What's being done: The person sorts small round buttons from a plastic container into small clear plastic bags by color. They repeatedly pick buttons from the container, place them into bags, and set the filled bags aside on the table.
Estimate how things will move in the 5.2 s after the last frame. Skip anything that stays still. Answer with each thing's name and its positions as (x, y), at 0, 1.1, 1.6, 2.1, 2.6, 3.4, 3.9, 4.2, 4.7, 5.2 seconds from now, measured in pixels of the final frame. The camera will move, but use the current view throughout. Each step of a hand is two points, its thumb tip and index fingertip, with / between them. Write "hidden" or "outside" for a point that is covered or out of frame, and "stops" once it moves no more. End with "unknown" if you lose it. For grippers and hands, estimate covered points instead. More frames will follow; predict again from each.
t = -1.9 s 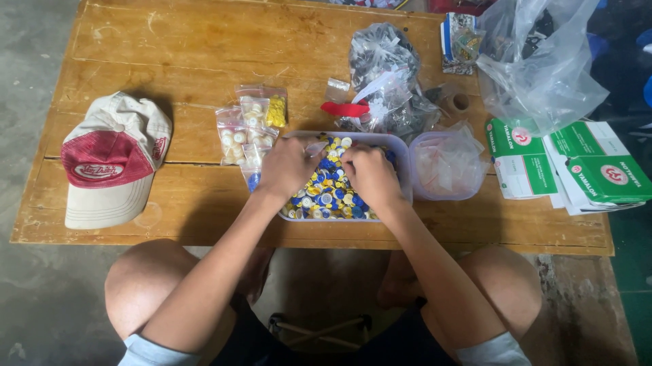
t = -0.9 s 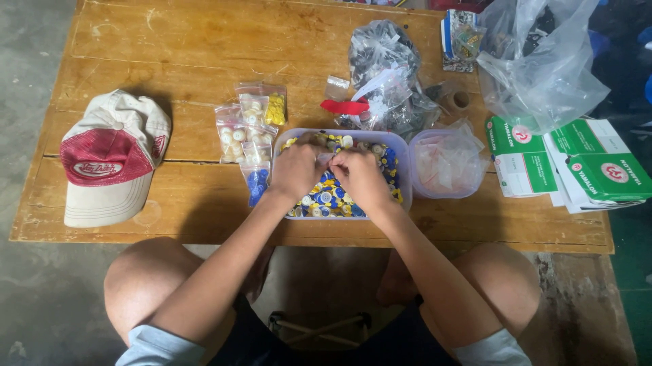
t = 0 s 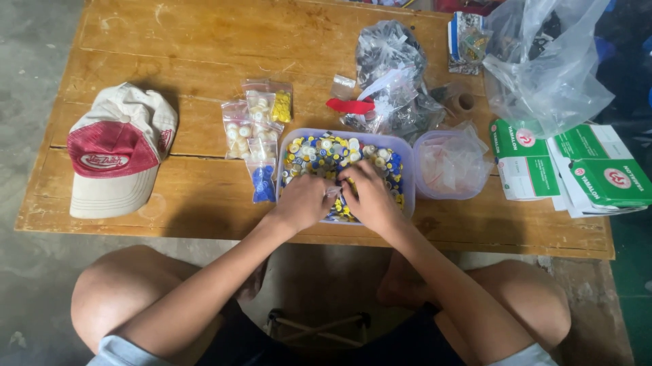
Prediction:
small clear zip bag of yellow buttons: (331, 191) (315, 166) (315, 159) (322, 163) (307, 151) (308, 159) (311, 154) (314, 156) (313, 157) (328, 167)
small handful of yellow buttons: hidden hidden hidden hidden hidden hidden hidden hidden (327, 176) (352, 168)
left hand: (336, 197)/(334, 201) (328, 170)/(321, 175) (337, 162)/(338, 161) (344, 162)/(347, 154) (325, 153)/(328, 142) (315, 162)/(321, 159) (320, 158)/(325, 153) (323, 164)/(329, 158) (324, 161)/(330, 153) (338, 171)/(351, 159)
right hand: (346, 184)/(342, 180) (358, 172)/(353, 163) (351, 168)/(346, 155) (349, 164)/(351, 153) (353, 170)/(346, 159) (336, 192)/(325, 191) (324, 216)/(320, 210) (324, 212)/(322, 211) (332, 179)/(327, 174) (354, 153)/(338, 156)

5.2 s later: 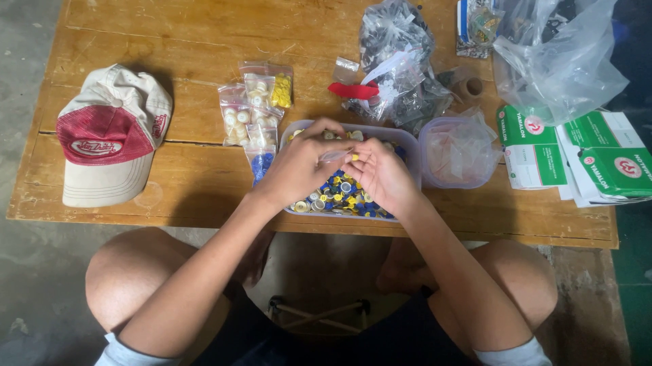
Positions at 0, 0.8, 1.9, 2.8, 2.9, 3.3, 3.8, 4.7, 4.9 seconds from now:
small clear zip bag of yellow buttons: (331, 157) (325, 143) (320, 147) (338, 157) (337, 156) (337, 152) (333, 144) (333, 142) (339, 143)
small handful of yellow buttons: (354, 158) (350, 154) (366, 143) (342, 155) (340, 153) (341, 149) hidden hidden hidden
left hand: (341, 160)/(355, 148) (335, 150)/(341, 137) (340, 145)/(325, 152) (343, 172)/(328, 155) (344, 169)/(329, 153) (342, 162)/(331, 148) (359, 151)/(356, 147) (351, 157)/(333, 134) (350, 155)/(342, 136)
right hand: (357, 142)/(341, 144) (347, 144)/(342, 144) (371, 141)/(356, 123) (351, 158)/(340, 127) (347, 156)/(338, 126) (345, 148)/(336, 127) (339, 144)/(331, 127) (362, 160)/(359, 153) (374, 157)/(372, 152)

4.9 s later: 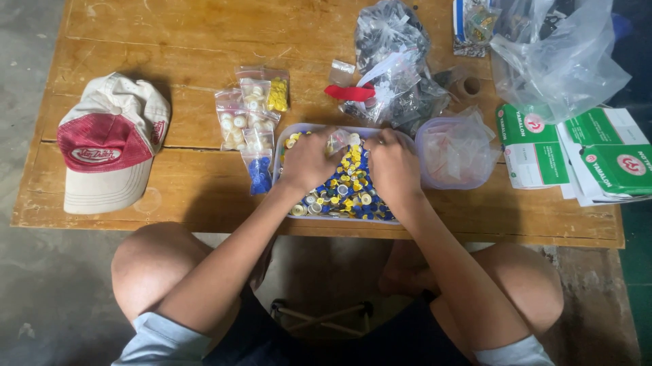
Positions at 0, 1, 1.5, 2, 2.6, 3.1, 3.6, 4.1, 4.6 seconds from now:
small clear zip bag of yellow buttons: (336, 141) (335, 151) (331, 151) (332, 152) (332, 148) (323, 132) (311, 121) (320, 126) (325, 132)
left hand: (347, 153)/(340, 134) (333, 162)/(340, 153) (331, 165)/(336, 152) (332, 164)/(335, 152) (342, 161)/(338, 153) (342, 141)/(346, 135) (322, 129)/(326, 129) (330, 137)/(324, 121) (338, 145)/(327, 131)
right hand: (372, 155)/(370, 150) (361, 150)/(355, 143) (350, 160)/(344, 156) (349, 166)/(347, 163) (347, 165)/(342, 158) (348, 140)/(345, 129) (378, 130)/(370, 128) (349, 165)/(348, 158) (350, 161)/(349, 159)

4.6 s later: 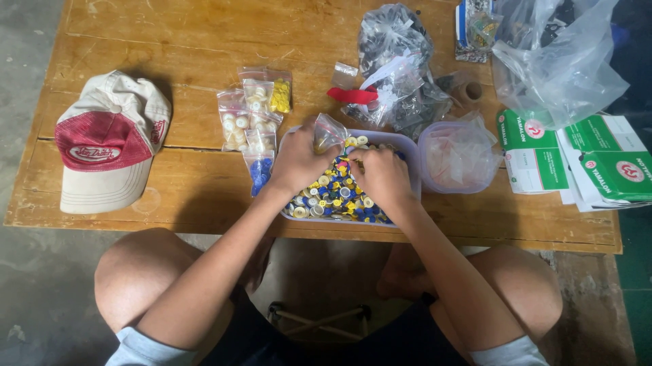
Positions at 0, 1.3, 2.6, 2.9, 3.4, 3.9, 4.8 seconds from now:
small clear zip bag of yellow buttons: (328, 134) (322, 143) (341, 141) (322, 118) (318, 124) (319, 124) (324, 130)
left hand: (341, 147)/(329, 134) (345, 139)/(340, 144) (341, 145)/(348, 133) (331, 130)/(337, 122) (327, 134)/(330, 125) (331, 134)/(330, 118) (333, 141)/(332, 129)
right hand: (352, 164)/(350, 162) (344, 150)/(344, 143) (364, 141)/(352, 130) (363, 143)/(353, 124) (373, 140)/(361, 139) (381, 124)/(369, 137) (347, 199)/(342, 195)

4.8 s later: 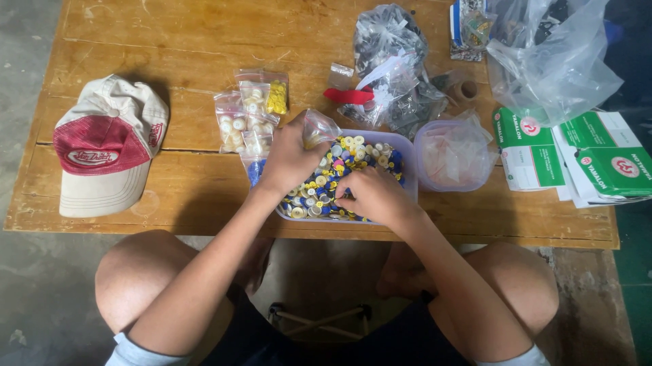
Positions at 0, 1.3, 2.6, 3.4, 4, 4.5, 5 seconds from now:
small clear zip bag of yellow buttons: (319, 130) (326, 131) (340, 150) (306, 151) (335, 169) (325, 143) (324, 132)
left hand: (329, 142)/(327, 129) (341, 138)/(348, 123) (343, 151)/(353, 143) (318, 159)/(319, 148) (339, 181)/(337, 172) (348, 149)/(349, 140) (358, 133)/(356, 116)
right hand: (343, 199)/(339, 195) (359, 135)/(349, 135) (365, 135)/(351, 147) (354, 168)/(353, 168) (362, 176)/(360, 171) (354, 141)/(353, 140) (360, 126)/(349, 126)

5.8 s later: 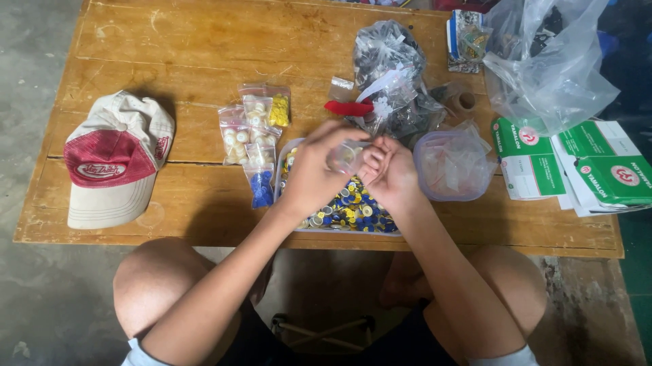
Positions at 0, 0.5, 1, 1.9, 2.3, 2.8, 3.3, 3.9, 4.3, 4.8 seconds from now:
small clear zip bag of yellow buttons: (344, 159) (333, 168) (333, 176) (339, 165) (338, 176) (334, 187) (332, 172) (317, 176) (324, 177) (327, 158)
left hand: (360, 155)/(370, 133) (344, 178)/(339, 171) (334, 181)/(339, 177) (328, 183)/(341, 178) (327, 184)/(339, 172) (332, 194)/(344, 185) (353, 179)/(353, 169) (352, 151)/(350, 148) (350, 151)/(349, 145) (355, 151)/(353, 142)
right hand: (382, 136)/(378, 143) (364, 176)/(366, 170) (370, 180)/(368, 178) (356, 211)/(350, 205) (357, 217)/(349, 202) (351, 217)/(346, 209) (354, 179)/(347, 175) (361, 155)/(349, 148) (355, 157)/(354, 147) (363, 151)/(354, 145)

